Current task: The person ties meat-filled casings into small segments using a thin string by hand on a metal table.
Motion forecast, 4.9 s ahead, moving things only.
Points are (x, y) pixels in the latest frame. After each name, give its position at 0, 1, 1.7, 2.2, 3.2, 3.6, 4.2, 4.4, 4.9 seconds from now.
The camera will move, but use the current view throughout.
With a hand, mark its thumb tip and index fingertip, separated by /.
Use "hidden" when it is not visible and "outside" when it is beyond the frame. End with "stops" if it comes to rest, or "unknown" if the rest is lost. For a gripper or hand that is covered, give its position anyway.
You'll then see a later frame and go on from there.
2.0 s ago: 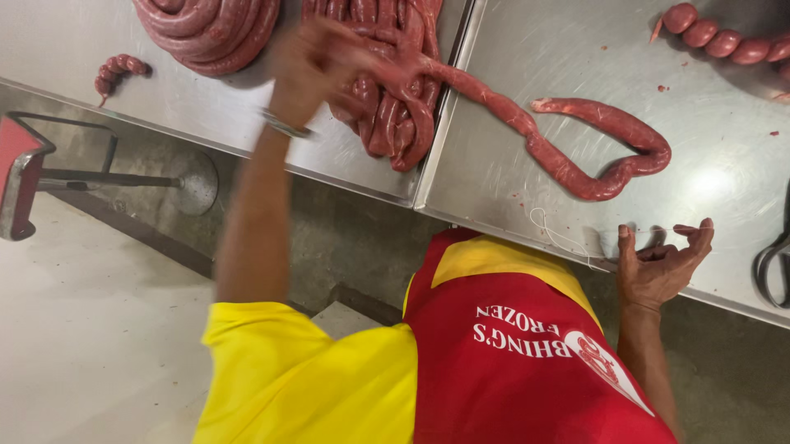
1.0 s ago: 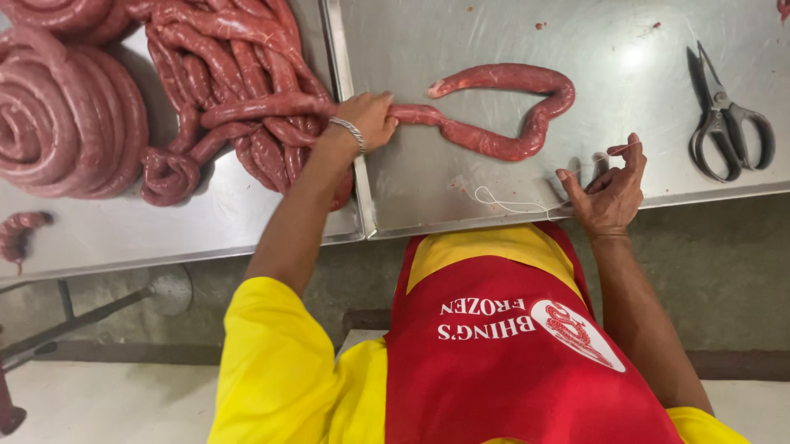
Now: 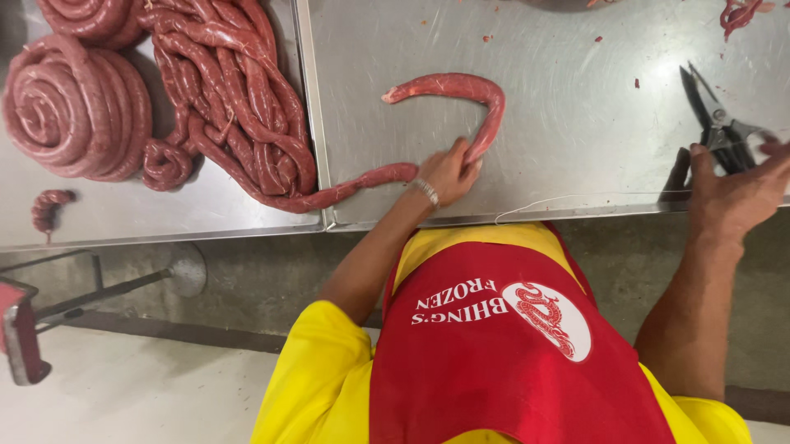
long meat-filled sausage casing: (377, 178) (406, 166) (401, 172) (401, 173) (406, 165) (405, 168) (406, 168) stops
thin white string: (568, 196) (549, 209) (546, 213) hidden hidden hidden hidden (537, 183) (537, 183)
left hand: (474, 166)/(462, 153) (529, 126)/(515, 107) (475, 188)/(458, 186) (497, 194)/(489, 166) (474, 197)/(487, 178) (484, 200)/(494, 166) (503, 208)/(510, 179) (502, 210)/(527, 183) (503, 213)/(523, 197)
right hand: (698, 167)/(780, 142) (618, 177)/(726, 149) (716, 201)/outside (586, 179)/(671, 143) (636, 212)/(658, 169) (581, 208)/(589, 169) (538, 219)/(520, 176) (527, 219)/(523, 201) (551, 221)/(551, 214)

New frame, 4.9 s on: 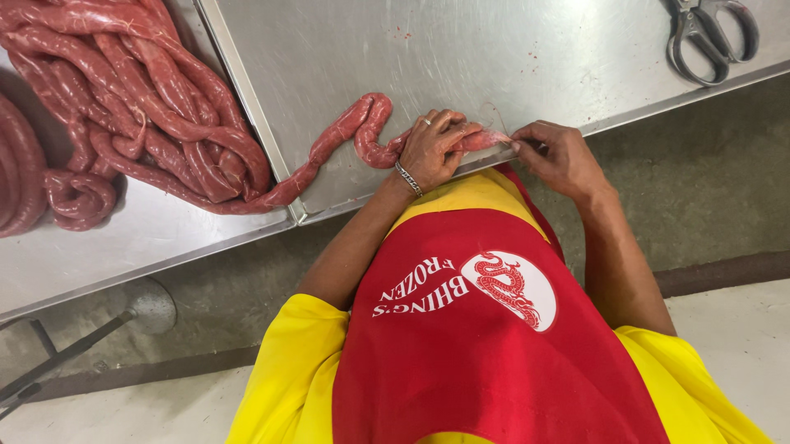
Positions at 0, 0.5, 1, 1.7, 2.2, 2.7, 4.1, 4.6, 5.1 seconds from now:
long meat-filled sausage casing: (349, 121) (347, 122) (350, 122) (346, 125) (342, 129) (347, 124) (319, 133) (338, 134) (332, 137)
thin white string: (491, 111) (491, 111) (509, 135) (514, 135) (522, 141) (532, 153) (545, 145) (566, 167) (469, 171)
left hand: (461, 151)/(478, 128) (475, 132)/(462, 115) (503, 149)/(509, 139) (499, 144)/(502, 144) (475, 152)/(482, 155) (457, 138)/(466, 150) (427, 122)/(440, 126) (480, 122)/(486, 132) (484, 138)/(488, 123)
right hand: (512, 147)/(511, 140) (519, 143)/(517, 138) (524, 140)/(523, 135) (521, 133)/(519, 119) (580, 109)/(573, 120) (613, 163)/(616, 145) (681, 170)/(670, 172) (591, 185)/(596, 197) (485, 190)/(484, 171)

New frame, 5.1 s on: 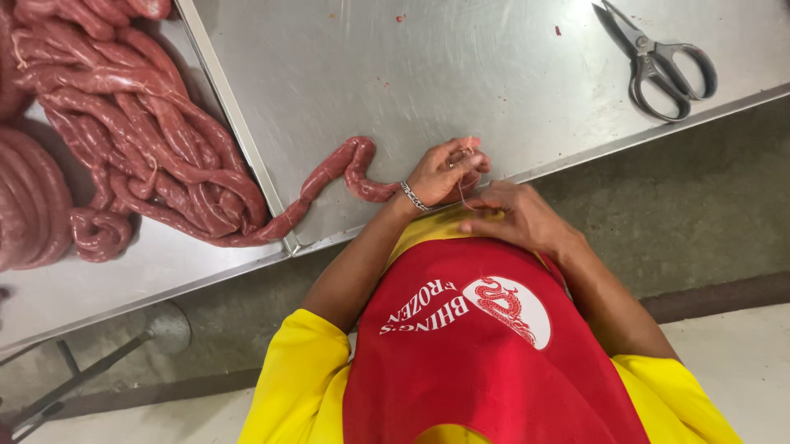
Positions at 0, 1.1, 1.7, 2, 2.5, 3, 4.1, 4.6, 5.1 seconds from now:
long meat-filled sausage casing: (333, 164) (330, 161) (336, 160) (338, 164) (337, 164) (337, 159) (348, 155) (349, 158) (396, 188)
thin white string: (462, 192) (584, 173) (454, 175) (482, 173) (469, 182) (490, 176) (612, 140) (602, 121) (589, 95)
left hand: (477, 160)/(481, 145) (454, 161)/(465, 165) (471, 159)/(481, 140) (461, 164)/(468, 150) (466, 159)/(476, 154) (471, 168)/(481, 152) (457, 196)/(444, 149) (436, 198)/(420, 177) (411, 201)/(370, 161)
right hand: (475, 211)/(475, 193) (568, 203)/(564, 201) (462, 201)/(458, 187) (495, 179)/(502, 181) (474, 201)/(480, 198) (485, 159)/(488, 161) (737, 136)/(769, 123) (456, 176)/(437, 141) (638, 65)/(658, 8)

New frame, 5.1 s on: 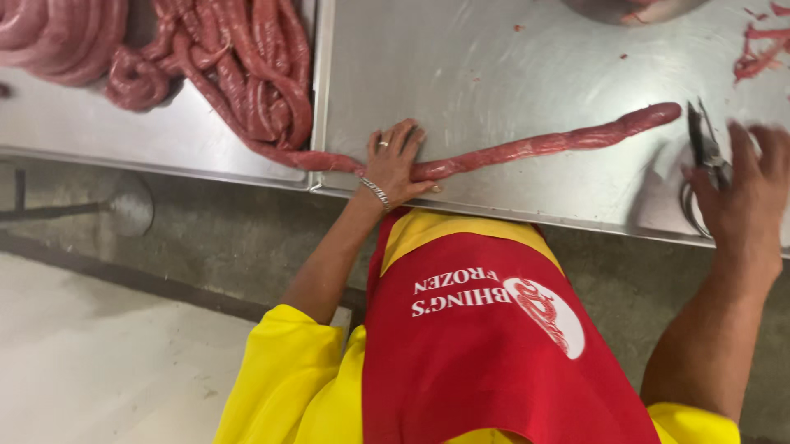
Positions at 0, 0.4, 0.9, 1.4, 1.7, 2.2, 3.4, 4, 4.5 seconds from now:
long meat-filled sausage casing: (432, 170) (429, 168) (413, 174) (398, 175) (401, 171) (416, 159) (390, 152) (354, 170) (340, 167)
left hand: (438, 189)/(423, 133) (401, 181)/(384, 167) (402, 183)/(387, 179) (397, 180)/(394, 168) (389, 181)/(373, 174) (336, 191)/(326, 167) (346, 182)/(328, 172) (348, 175)/(337, 170) (318, 172)/(313, 163)
right hand: (692, 175)/(737, 134) (788, 232)/outside (445, 203)/(442, 146) (400, 177)/(399, 157) (437, 159)/(445, 142) (507, 148)/(514, 144) (518, 170)/(538, 109) (360, 174)/(369, 162) (372, 161)/(384, 158)

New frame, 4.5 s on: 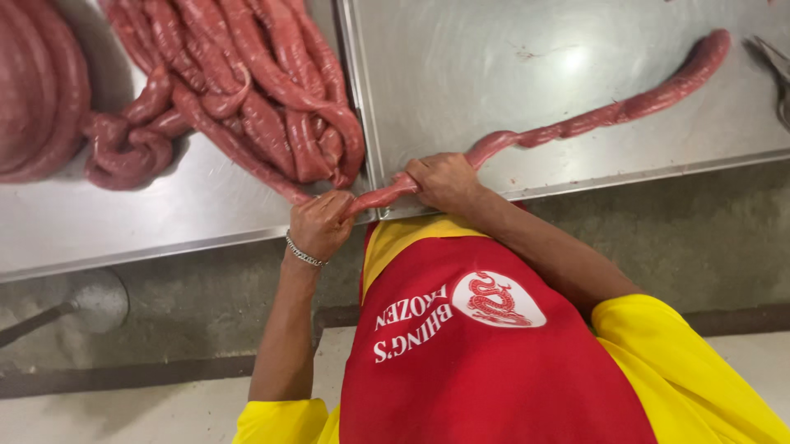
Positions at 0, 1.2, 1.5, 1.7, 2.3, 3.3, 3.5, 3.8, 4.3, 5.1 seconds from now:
long meat-filled sausage casing: (377, 197) (439, 161) (409, 169) (385, 173) (396, 167) (466, 69) (488, 119) (474, 117) (476, 115) (443, 139)
left hand: (356, 210)/(352, 202) (376, 187)/(359, 174) (280, 146)/(255, 145) (246, 126)/(218, 130) (212, 102)/(219, 111) (741, 96)/(679, 47) (496, 113)/(476, 102) (205, 139)/(198, 144) (188, 96)/(164, 105) (185, 179)/(132, 144)
right hand: (404, 181)/(415, 175) (520, 152)/(531, 148) (529, 159)/(533, 149) (565, 134)/(575, 134) (550, 159)/(568, 136) (523, 183)/(530, 169) (518, 182)/(528, 169) (526, 182)/(534, 166) (538, 180)/(550, 169) (536, 182)/(555, 174)

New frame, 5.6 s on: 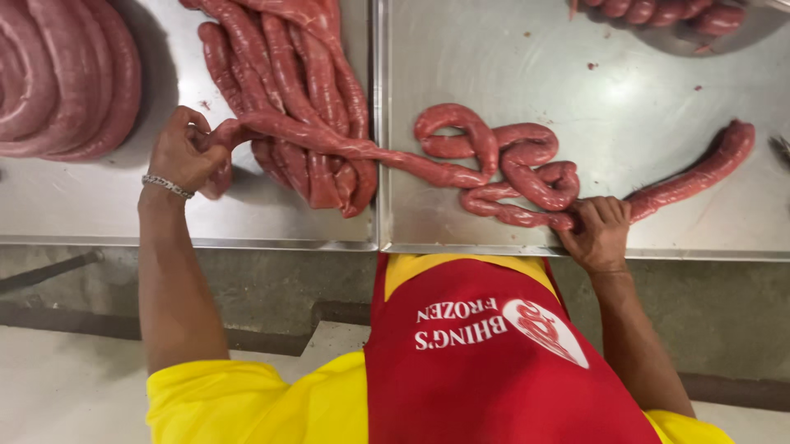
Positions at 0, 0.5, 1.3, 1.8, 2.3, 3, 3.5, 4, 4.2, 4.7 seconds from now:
long meat-filled sausage casing: (475, 166) (476, 153) (489, 91) (502, 87) (500, 95) (499, 102) (506, 77) (515, 83) (523, 82) (513, 97)
left hand: (228, 144)/(210, 136) (231, 147)/(206, 134) (494, 133)/(461, 92) (501, 118)/(465, 80) (504, 118)/(455, 72) (490, 123)/(457, 79) (487, 99)/(459, 60) (501, 100)/(474, 60) (514, 98)/(486, 59) (553, 229)/(561, 195)
right hand: (556, 219)/(574, 207) (517, 193)/(557, 154) outside unknown

